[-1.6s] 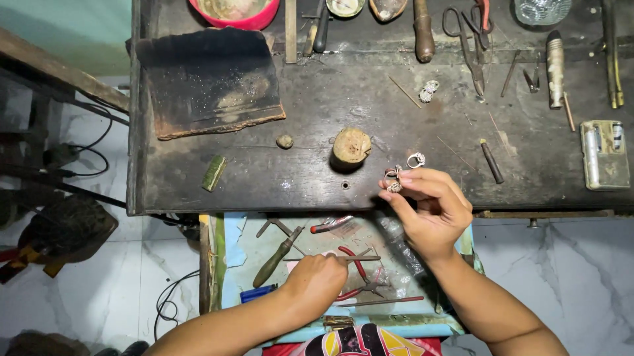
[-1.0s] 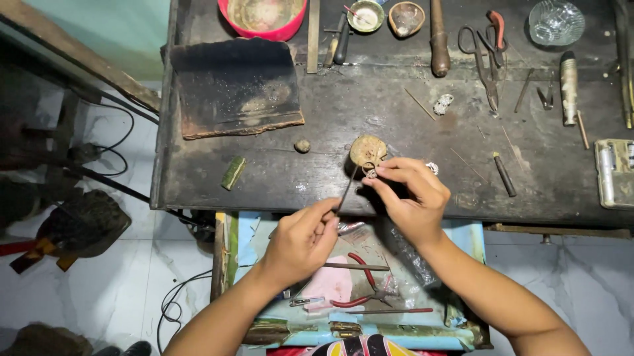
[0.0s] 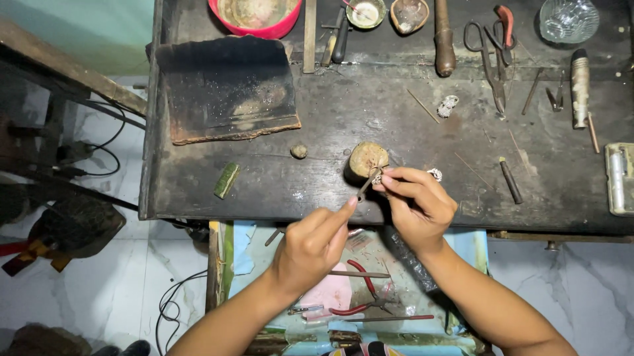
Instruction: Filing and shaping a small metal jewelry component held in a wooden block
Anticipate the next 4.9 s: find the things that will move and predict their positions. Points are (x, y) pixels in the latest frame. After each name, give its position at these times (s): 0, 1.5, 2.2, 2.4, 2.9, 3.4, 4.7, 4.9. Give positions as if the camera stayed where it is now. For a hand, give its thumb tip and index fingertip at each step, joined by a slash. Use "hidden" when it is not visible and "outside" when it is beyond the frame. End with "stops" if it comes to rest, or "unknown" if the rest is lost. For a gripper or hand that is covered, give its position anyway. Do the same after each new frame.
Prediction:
thin needle file: (368, 183) (370, 182) (370, 179) (370, 175) (370, 182) (376, 168) (378, 164) (371, 181)
left hand: (341, 220)/(354, 202) (345, 217)/(361, 205) (345, 215)/(360, 204) (344, 213)/(360, 200) (345, 215)/(361, 203) (353, 202)/(368, 189) (352, 205)/(368, 192) (348, 216)/(364, 204)

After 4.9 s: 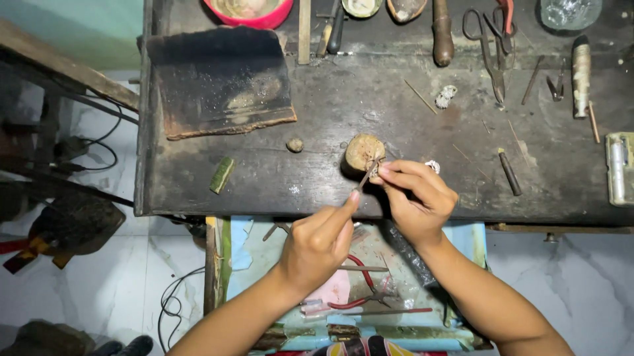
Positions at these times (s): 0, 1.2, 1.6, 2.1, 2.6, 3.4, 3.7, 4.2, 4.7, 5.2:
silver ring with star-shaped setting: (376, 169) (373, 169) (373, 170) (371, 168) (373, 170) (372, 168) (372, 168) (374, 172) (349, 134) (351, 140)
thin needle file: (368, 175) (371, 180) (371, 180) (369, 168) (372, 152) (360, 167) (360, 163) (323, 197) (323, 304) (299, 268)
left hand: (344, 211)/(360, 199) (341, 218)/(359, 199) (342, 221)/(361, 201) (337, 211)/(354, 192) (342, 201)/(361, 182) (331, 212)/(351, 189) (336, 207)/(357, 188) (321, 220)/(326, 199) (316, 278)/(327, 264) (314, 285)/(332, 275)
right hand: (376, 170)/(380, 174) (380, 172)/(379, 182) (382, 172)/(381, 183) (382, 171)/(380, 178) (381, 170)/(380, 180) (382, 170)/(381, 176) (381, 168)/(379, 178) (376, 175)/(384, 181) (349, 140)/(355, 134) (355, 147)/(353, 135)

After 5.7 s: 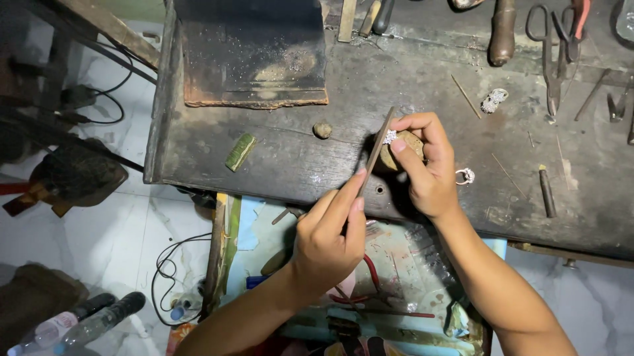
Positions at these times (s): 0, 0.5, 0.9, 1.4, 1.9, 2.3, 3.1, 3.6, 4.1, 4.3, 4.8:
larger flat metal file: (379, 141) (381, 146) (386, 132) (386, 132) (385, 134) (388, 112) (380, 143) (392, 115) (353, 154) (359, 156) (364, 156)
left hand: (354, 200)/(361, 174) (358, 200)/(368, 175) (360, 186)/(372, 162) (355, 182)/(370, 160) (352, 180)/(367, 161) (359, 166)/(374, 142) (347, 189)/(361, 170) (358, 161)/(376, 139) (333, 201)/(341, 180) (335, 203)/(343, 180) (339, 202)/(345, 177)

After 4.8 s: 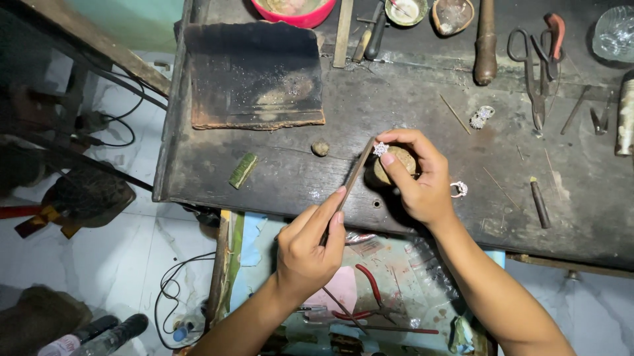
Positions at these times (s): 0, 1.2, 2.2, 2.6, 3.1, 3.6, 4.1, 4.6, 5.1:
silver ring with star-shaped setting: (380, 148) (381, 145) (381, 149) (379, 146) (390, 142) stops
larger flat metal file: (358, 169) (364, 169) (367, 172) (368, 165) (379, 167) (382, 163) (384, 144) (386, 146) (381, 152)
left hand: (336, 213)/(341, 189) (344, 214)/(353, 193) (356, 220)/(355, 192) (365, 218)/(362, 190) (374, 219)/(371, 189) (375, 216)/(375, 185) (380, 195)/(383, 167) (381, 198)/(384, 171) (376, 201)/(380, 173)
right hand: (386, 155)/(383, 141) (385, 144)/(377, 133) (393, 146)/(387, 142) (389, 147)/(392, 146) (398, 147)/(399, 141) (398, 146)/(401, 146) (395, 146)/(398, 142) (397, 146)/(400, 144) (401, 146)/(404, 144)

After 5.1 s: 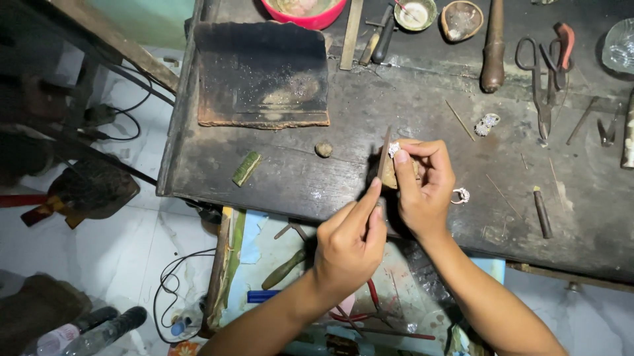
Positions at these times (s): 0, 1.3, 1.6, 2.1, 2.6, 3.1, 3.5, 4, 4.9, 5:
silver ring with star-shaped setting: (393, 149) (397, 148) (391, 148) (381, 157) (383, 164) stops
larger flat metal file: (382, 158) (392, 149) (384, 136) (361, 169) (365, 173) (368, 174) (382, 161) (389, 153) (402, 143) (400, 141)
left hand: (375, 207)/(380, 179) (380, 200)/(388, 175) (374, 195)/(379, 165) (341, 220)/(347, 194) (336, 217)/(350, 197) (326, 210)/(345, 196) (337, 198)/(356, 186) (342, 191)/(361, 179) (354, 180)/(375, 168) (355, 180)/(374, 166)
right hand: (402, 152)/(406, 150) (402, 152)/(403, 150) (401, 152)/(403, 147) (384, 167)/(387, 150) (383, 171)/(387, 147) (384, 172)/(387, 159) (384, 172)/(385, 159) (384, 170)/(385, 158) stops

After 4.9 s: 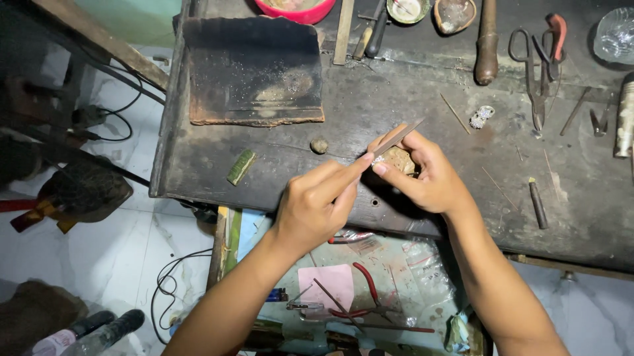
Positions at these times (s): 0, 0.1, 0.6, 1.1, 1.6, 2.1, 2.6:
larger flat metal file: (395, 139) (393, 138) (377, 156) (386, 148) (348, 171) (358, 174) (361, 176)
left hand: (348, 178)/(368, 165) (349, 177)/(367, 163) (335, 193)/(351, 181) (342, 186)/(360, 171) (325, 215)/(329, 191) (333, 217)/(339, 194) (343, 223)/(346, 199)

